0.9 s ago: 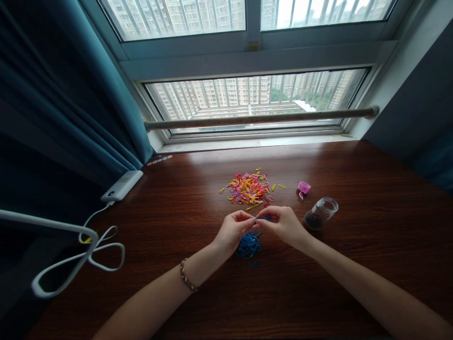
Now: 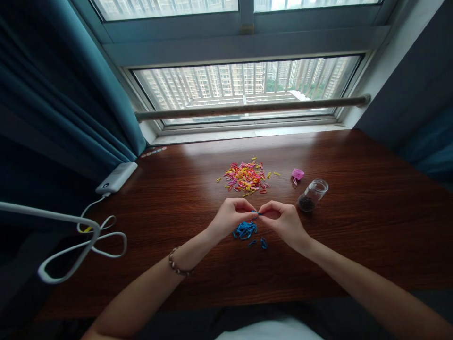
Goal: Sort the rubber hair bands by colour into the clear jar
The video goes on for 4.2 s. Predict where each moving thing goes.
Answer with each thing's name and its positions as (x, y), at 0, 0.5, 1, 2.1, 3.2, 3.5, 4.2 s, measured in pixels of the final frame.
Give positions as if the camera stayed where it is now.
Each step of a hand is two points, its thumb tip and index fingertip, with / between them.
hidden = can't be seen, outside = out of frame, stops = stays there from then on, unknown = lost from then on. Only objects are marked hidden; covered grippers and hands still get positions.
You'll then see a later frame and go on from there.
bunch of blue hair bands: (258, 213) (282, 208) (316, 183) (307, 201) stops
left hand: (259, 216)/(258, 215) (250, 228)/(249, 228) (230, 219)/(227, 219) (239, 232)/(239, 217) (252, 220)/(250, 208) (255, 219)/(253, 215) (257, 216)/(256, 214)
right hand: (258, 217)/(259, 216) (295, 209)/(294, 211) (324, 182)/(324, 184) (279, 239)/(277, 247) (251, 229)/(245, 210) (255, 221)/(252, 221) (258, 218)/(258, 219)

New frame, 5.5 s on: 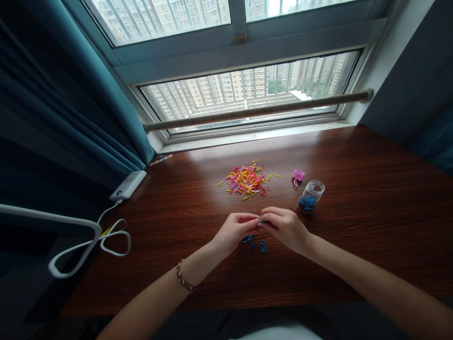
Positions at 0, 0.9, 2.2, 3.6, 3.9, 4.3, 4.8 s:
bunch of blue hair bands: (260, 221) (269, 192) (318, 186) hidden hidden hidden hidden
bunch of blue hair bands: hidden hidden hidden (250, 226) (247, 226) (250, 218) (321, 172)
left hand: (259, 222)/(263, 220) (266, 195)/(264, 191) (320, 184)/(323, 184) (235, 213)/(239, 211) (229, 215)/(234, 213) (232, 224)/(238, 221) (233, 224)/(239, 220)
right hand: (262, 223)/(260, 225) (261, 224)/(260, 221) (257, 241)/(254, 241) (251, 241)/(249, 229) (250, 229)/(247, 230) (253, 221)/(253, 219) (325, 174)/(321, 173)

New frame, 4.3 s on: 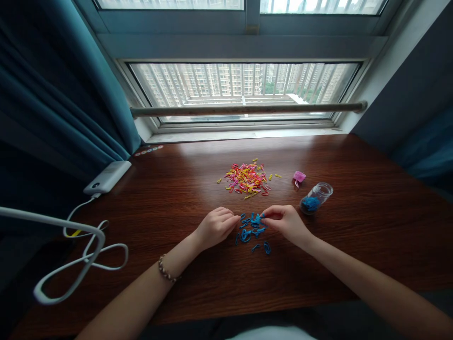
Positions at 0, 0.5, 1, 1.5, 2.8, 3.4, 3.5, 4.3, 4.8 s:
bunch of blue hair bands: (257, 219) (338, 175) (321, 186) (325, 183) hidden hidden hidden hidden hidden
left hand: (236, 224)/(242, 221) (236, 224)/(243, 221) (236, 224)/(243, 220) (236, 224)/(243, 221) (244, 227)/(249, 218) (246, 237)/(249, 236) (246, 237)/(249, 236) (253, 258)/(255, 233) (251, 244)/(254, 232)
right hand: (261, 221)/(260, 219) (342, 177)/(337, 176) (330, 183)/(323, 184) (333, 180)/(327, 184) (276, 234)/(273, 239) (276, 242)/(273, 247) (276, 243)/(272, 248) (250, 266)/(247, 259) (257, 240)/(252, 244)

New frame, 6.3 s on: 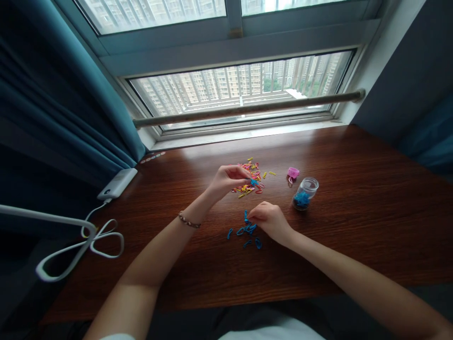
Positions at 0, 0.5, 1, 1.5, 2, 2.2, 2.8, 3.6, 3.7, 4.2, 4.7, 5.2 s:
bunch of blue hair bands: (253, 182) (307, 174) (312, 184) hidden hidden hidden hidden hidden hidden hidden hidden hidden
bunch of blue hair bands: hidden hidden hidden hidden (249, 224) (250, 223) (248, 210) (254, 213) (254, 213) (253, 214) (248, 217) (250, 217)
left hand: (252, 184)/(249, 180) (306, 174)/(307, 170) (312, 183)/(313, 182) (314, 181)/(321, 185) (288, 179)/(292, 179) (254, 196)/(256, 196) (246, 208)/(253, 209) (252, 219)/(254, 214) (252, 219)/(254, 214) (251, 216)/(252, 213) stops
right hand: (250, 219)/(247, 220) (248, 231)/(246, 228) (250, 230)/(248, 229) (250, 229)/(248, 229) (254, 227)/(247, 223) (256, 226)/(249, 222) (252, 212)/(247, 206) (253, 216)/(250, 213) (253, 217)/(250, 214) (258, 211)/(258, 209) (251, 215)/(250, 215) (256, 216)/(253, 219)

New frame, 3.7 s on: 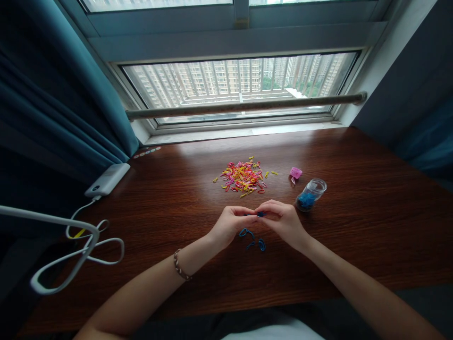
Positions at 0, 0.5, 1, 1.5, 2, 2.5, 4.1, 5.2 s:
bunch of blue hair bands: (260, 213) (259, 215) (254, 218) (255, 218) (253, 219) (285, 202) hidden hidden
bunch of blue hair bands: hidden hidden hidden hidden hidden hidden (262, 246) (262, 221)
bunch of blue hair bands: hidden hidden hidden hidden hidden hidden (232, 235) (244, 232)
left hand: (258, 220)/(258, 214) (257, 218)/(257, 213) (255, 218)/(256, 213) (256, 219)/(254, 215) (258, 223)/(252, 216) (261, 225)/(262, 222) (229, 231)/(229, 234) (240, 228)/(245, 230)
right hand: (259, 218)/(255, 215) (264, 212)/(264, 210) (257, 216)/(256, 216) (262, 217)/(259, 220) (261, 226)/(252, 225) (297, 204)/(292, 204) unknown

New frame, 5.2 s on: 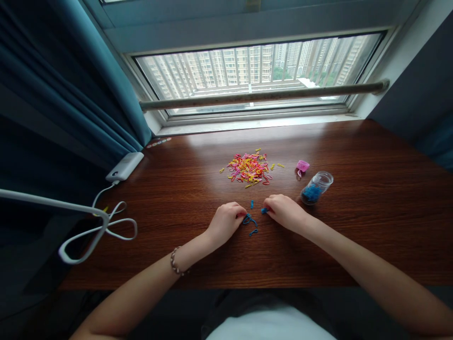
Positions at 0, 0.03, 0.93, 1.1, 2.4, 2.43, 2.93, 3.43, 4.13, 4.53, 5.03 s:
clear jar: (316, 188) (316, 188) (316, 188) (316, 188) (316, 188) (316, 188) (316, 188) (316, 188) (328, 181) stops
bunch of blue hair bands: (265, 211) (265, 211) (255, 206) (252, 206) hidden hidden hidden hidden hidden hidden hidden
bunch of blue hair bands: (247, 219) (247, 219) (254, 229) (254, 231) (285, 184) (293, 179) hidden hidden hidden hidden hidden
left hand: (244, 215)/(248, 217) (244, 215)/(248, 218) (251, 232)/(253, 234) (253, 234)/(254, 236) (283, 189)/(281, 186) (290, 184)/(289, 181) (328, 175)/(326, 180) (329, 170)/(330, 173) (218, 172)/(220, 171) (226, 179)/(230, 178) (224, 179)/(227, 179)
right hand: (270, 210)/(268, 211) (270, 209)/(268, 211) (263, 206)/(254, 202) (257, 204)/(252, 204) (346, 179)/(338, 179) (346, 183)/(338, 183) (362, 217)/(354, 216) (321, 198)/(336, 171) (319, 187)/(340, 165) (329, 192)/(371, 170) (249, 191)/(246, 189)

